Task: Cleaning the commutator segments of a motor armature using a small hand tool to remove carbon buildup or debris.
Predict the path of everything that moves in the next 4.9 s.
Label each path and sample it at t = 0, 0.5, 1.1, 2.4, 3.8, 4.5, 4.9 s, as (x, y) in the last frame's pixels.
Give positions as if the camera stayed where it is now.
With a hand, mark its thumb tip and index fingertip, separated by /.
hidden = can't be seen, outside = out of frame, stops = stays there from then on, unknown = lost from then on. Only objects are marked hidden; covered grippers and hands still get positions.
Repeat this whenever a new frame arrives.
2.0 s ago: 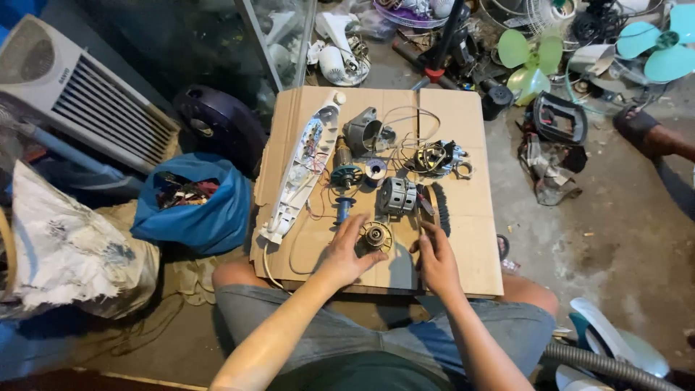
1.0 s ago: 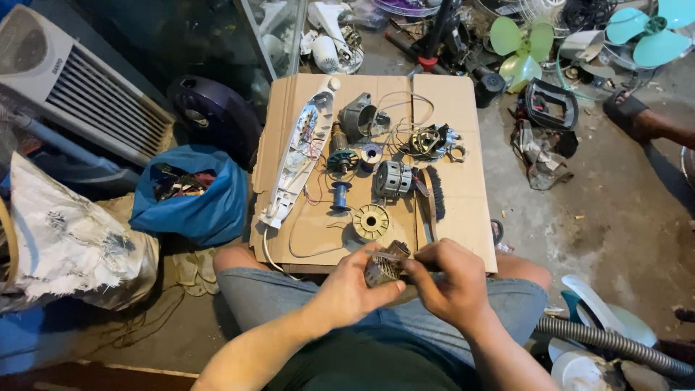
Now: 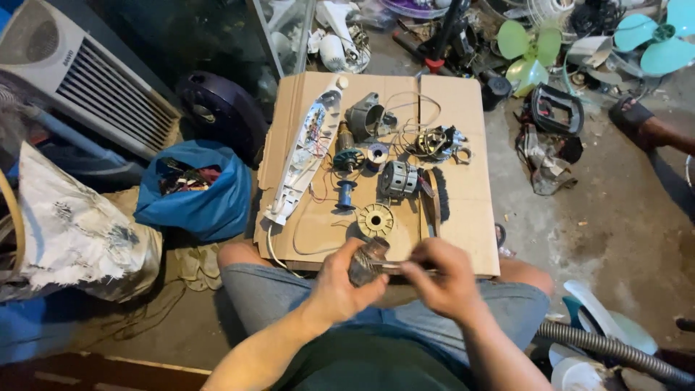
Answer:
motor armature with copper commutator: (367, 262) (362, 260) (366, 269) (373, 257) (386, 264) (377, 263) (378, 263)
thin metal hand file: (400, 265) (425, 231) (433, 245) (407, 250) (405, 245) (402, 270) (403, 271)
left hand: (386, 279)/(376, 259) (381, 275)/(371, 258) (369, 278)/(382, 282) (392, 274)/(383, 259) (401, 278)/(382, 250) (395, 285)/(376, 260) (395, 282)/(379, 258)
right hand: (402, 264)/(411, 266) (428, 233)/(439, 245) (421, 250)/(422, 260) (411, 250)/(425, 261) (412, 247)/(432, 261) (403, 262)/(418, 271) (406, 257)/(423, 271)

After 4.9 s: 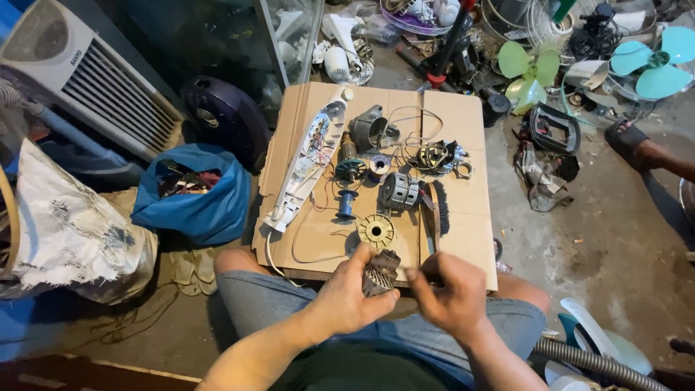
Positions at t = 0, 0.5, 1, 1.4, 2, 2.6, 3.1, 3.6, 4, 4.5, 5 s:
thin metal hand file: (405, 283) (396, 268) (400, 277) (398, 275) (407, 266) (390, 274) (402, 277) (404, 276) (403, 278) (411, 266) (404, 276)
left hand: (397, 294)/(382, 270) (400, 299)/(385, 272) (408, 301)/(388, 277) (400, 299)/(383, 274) (394, 296)/(383, 269) (404, 305)/(385, 275) (411, 304)/(388, 277) (410, 304)/(388, 275) (400, 298)/(383, 271) (395, 293)/(387, 268) (394, 294)/(383, 271)
right hand: (409, 270)/(425, 284) (404, 269)/(426, 283) (406, 271)/(423, 284) (408, 274)/(432, 288) (413, 268)/(436, 284) (403, 275)/(429, 291) (406, 276)/(432, 293) (411, 275)/(439, 293) (411, 276)/(433, 293) (420, 269)/(439, 284) (413, 278)/(433, 292)

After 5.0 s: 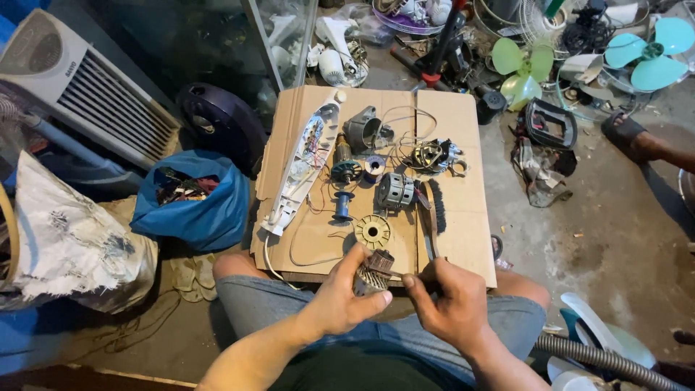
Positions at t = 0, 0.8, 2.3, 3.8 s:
motor armature with copper commutator: (372, 274) (373, 276) (378, 282) (348, 272)
thin metal hand file: (399, 276) (398, 268) (391, 276) (434, 269)
left hand: (389, 295)/(378, 272) (391, 301)/(375, 271) (399, 306)/(378, 278) (361, 296)/(362, 256)
right hand: (407, 278)/(428, 291) (407, 269)/(439, 287) (399, 278)/(425, 292) (443, 271)/(453, 289)

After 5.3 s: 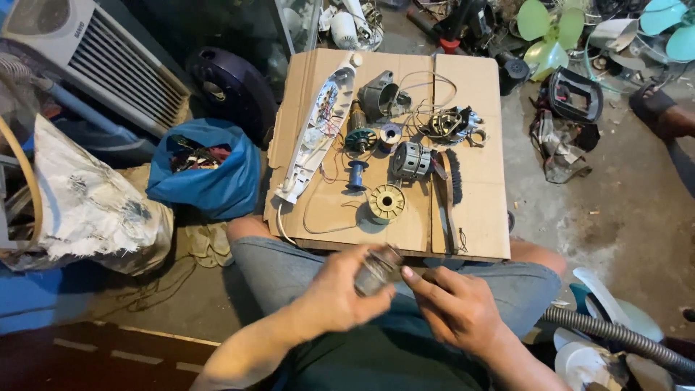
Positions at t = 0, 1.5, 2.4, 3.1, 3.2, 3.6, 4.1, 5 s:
motor armature with copper commutator: (377, 272) (380, 276) (373, 272) (369, 268) (362, 259) (378, 273) (374, 272) (372, 264)
left hand: (393, 295)/(394, 260) (399, 298)/(384, 288) (389, 293)/(385, 277) (387, 290)/(392, 263) (378, 277)/(380, 247) (397, 295)/(392, 276) (391, 292)/(383, 279) (383, 281)/(381, 238)

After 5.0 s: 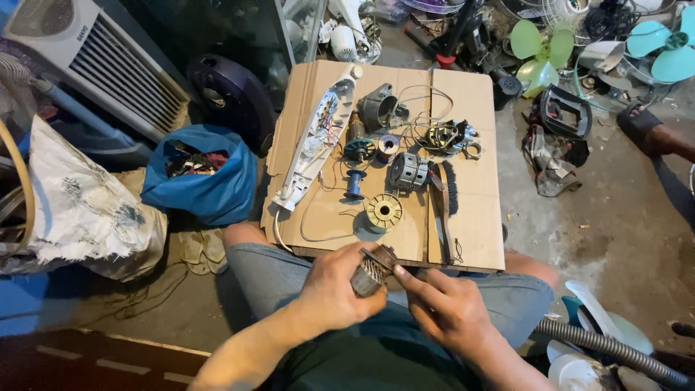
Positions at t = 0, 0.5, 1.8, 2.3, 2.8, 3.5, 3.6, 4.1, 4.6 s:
thin metal hand file: (389, 268) (393, 261) (393, 265) (396, 267) (405, 270) (398, 268) (399, 268) (412, 254) (400, 254)
left hand: (382, 289)/(380, 247) (389, 298)/(377, 279) (384, 281)/(386, 256) (390, 283)/(386, 250) (382, 283)/(380, 256) (382, 287)/(382, 254) (380, 282)/(380, 248) (382, 288)/(382, 259) (391, 292)/(387, 259)
right hand: (411, 293)/(398, 269) (416, 287)/(402, 262) (411, 288)/(398, 265) (420, 283)/(399, 269) (434, 288)/(417, 272) (416, 289)/(404, 266) (418, 289)/(406, 268) (428, 282)/(419, 265) (418, 275)/(407, 255)

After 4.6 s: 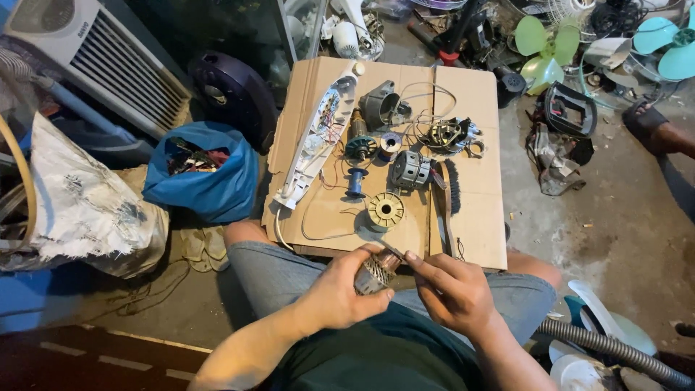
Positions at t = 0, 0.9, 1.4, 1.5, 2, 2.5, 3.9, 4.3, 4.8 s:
motor armature with copper commutator: (376, 273) (371, 269) (373, 270) (368, 262) (372, 270) (370, 262) (365, 259) (366, 258) (370, 258)
thin metal hand file: (401, 254) (396, 257) (394, 254) (395, 257) (394, 254) (392, 257) (391, 260) (394, 267) (400, 266)
left hand: (392, 292)/(389, 258) (387, 290)/(386, 272) (389, 288)/(390, 263) (383, 284)/(384, 254) (390, 288)/(389, 263) (385, 285)/(384, 258) (382, 277)/(382, 251) (382, 275)/(378, 248) (388, 279)/(383, 245)
right hand: (420, 276)/(409, 255) (418, 280)/(406, 260) (414, 275)/(403, 255) (415, 282)/(404, 259) (413, 281)/(403, 257) (409, 284)/(401, 258) (410, 284)/(399, 264) (415, 285)/(404, 273) (420, 280)/(421, 292)

